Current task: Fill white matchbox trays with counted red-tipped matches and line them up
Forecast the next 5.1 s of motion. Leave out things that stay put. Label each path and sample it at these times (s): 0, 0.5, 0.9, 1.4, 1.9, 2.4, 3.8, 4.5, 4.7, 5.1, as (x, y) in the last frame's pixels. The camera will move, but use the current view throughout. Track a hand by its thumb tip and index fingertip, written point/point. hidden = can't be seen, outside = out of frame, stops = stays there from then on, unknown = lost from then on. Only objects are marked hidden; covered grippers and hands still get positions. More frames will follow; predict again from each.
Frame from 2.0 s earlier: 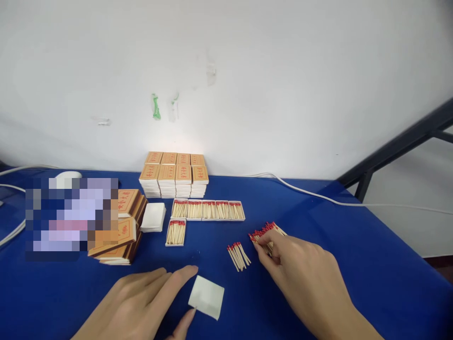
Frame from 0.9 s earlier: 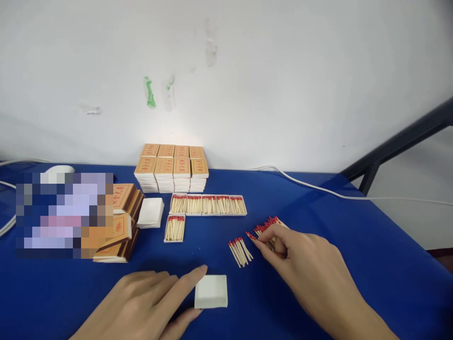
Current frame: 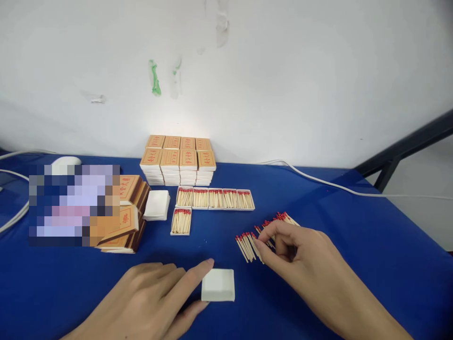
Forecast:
right hand: (253, 239)/(264, 255) (254, 233)/(259, 245) (254, 232)/(265, 236) (240, 237)/(257, 250) (244, 229)/(259, 245) (267, 225)/(276, 237) (260, 232)/(267, 246) (258, 227)/(267, 250) (271, 223)/(274, 238) (284, 229)/(282, 246)

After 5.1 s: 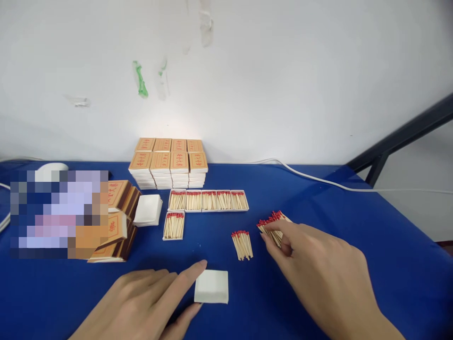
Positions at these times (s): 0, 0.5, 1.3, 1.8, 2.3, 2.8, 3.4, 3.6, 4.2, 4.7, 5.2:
left hand: (196, 300)/(206, 264) (197, 304)/(206, 267) (200, 310)/(207, 265) (201, 312)/(206, 267) (202, 317)/(205, 267) stops
right hand: (278, 229)/(277, 247) (277, 231)/(276, 245) (261, 237)/(265, 250) (258, 236)/(262, 248) (261, 235)/(259, 247) (273, 231)/(281, 244) (272, 235)/(275, 245) (269, 235)/(274, 244) (270, 234)/(275, 241) (269, 239)/(277, 247) (264, 240)/(276, 252)

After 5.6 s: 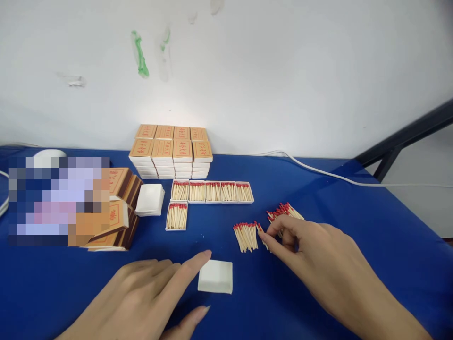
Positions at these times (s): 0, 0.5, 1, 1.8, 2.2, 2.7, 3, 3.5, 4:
right hand: (264, 232)/(275, 246) (263, 229)/(276, 243) (261, 226)/(274, 241) (265, 222)/(274, 238) (258, 226)/(265, 242) (279, 217)/(289, 232) (285, 224)/(294, 241) (281, 227)/(280, 238) (259, 234)/(266, 248)

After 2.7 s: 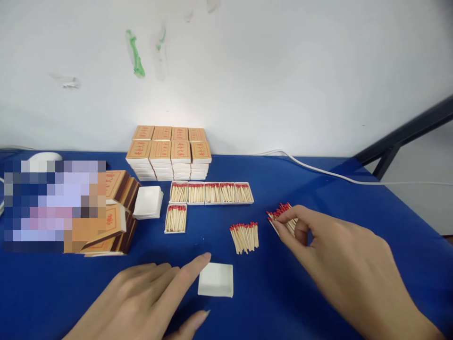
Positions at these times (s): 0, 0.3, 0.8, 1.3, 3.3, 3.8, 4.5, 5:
right hand: (280, 218)/(290, 233) (286, 224)/(295, 242) (282, 228)/(281, 239) (260, 235)/(266, 249) (280, 221)/(286, 231) (280, 226)/(283, 234) (270, 229)/(281, 241) (273, 231)/(286, 248)

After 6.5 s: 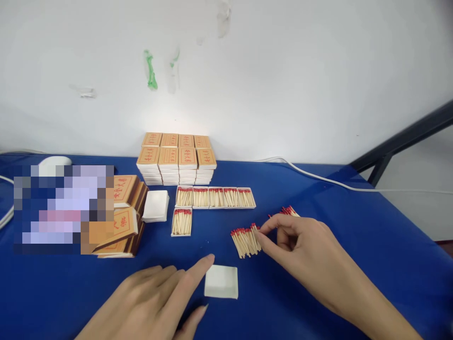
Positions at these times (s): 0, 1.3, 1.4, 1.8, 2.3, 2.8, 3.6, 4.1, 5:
small bunch of red-tipped matches: (246, 241) (243, 245) (242, 248) stops
left hand: (208, 302)/(213, 261) (205, 311)/(211, 263) (207, 311)/(211, 263) (207, 309)/(210, 264) (212, 308)/(215, 261) (210, 308)/(213, 262) (210, 311)/(213, 263) (211, 311)/(214, 264) (215, 308)/(215, 261)
right hand: (255, 231)/(266, 247) (242, 247)/(247, 250) (241, 249)/(248, 253) (274, 239)/(276, 237) (286, 227)/(286, 231) (270, 230)/(270, 240) (257, 231)/(256, 233) (240, 256)/(243, 248) (243, 255)/(235, 260)

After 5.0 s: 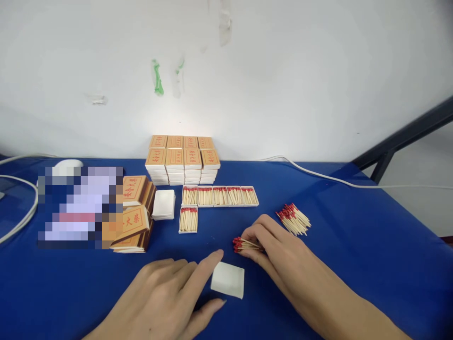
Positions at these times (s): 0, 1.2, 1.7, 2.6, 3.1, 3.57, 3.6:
white matchbox tray: (228, 280) (226, 276) (225, 276) (222, 268) (220, 272) (223, 278) (223, 277)
small bunch of red-tipped matches: (246, 246) (227, 275) (224, 276) (222, 270) (219, 274) (222, 279) (222, 278)
left hand: (223, 296)/(221, 255) (220, 289)/(215, 271) (222, 289)/(216, 267) (216, 281)/(219, 251) (216, 279)/(215, 258) (218, 284)/(215, 266) (219, 284)/(215, 266)
right hand: (248, 249)/(239, 255) (231, 275)/(232, 291) (228, 275)/(231, 279) (233, 275)/(230, 271) (231, 268)/(233, 276) (241, 251)/(251, 242) (241, 248)/(252, 243)

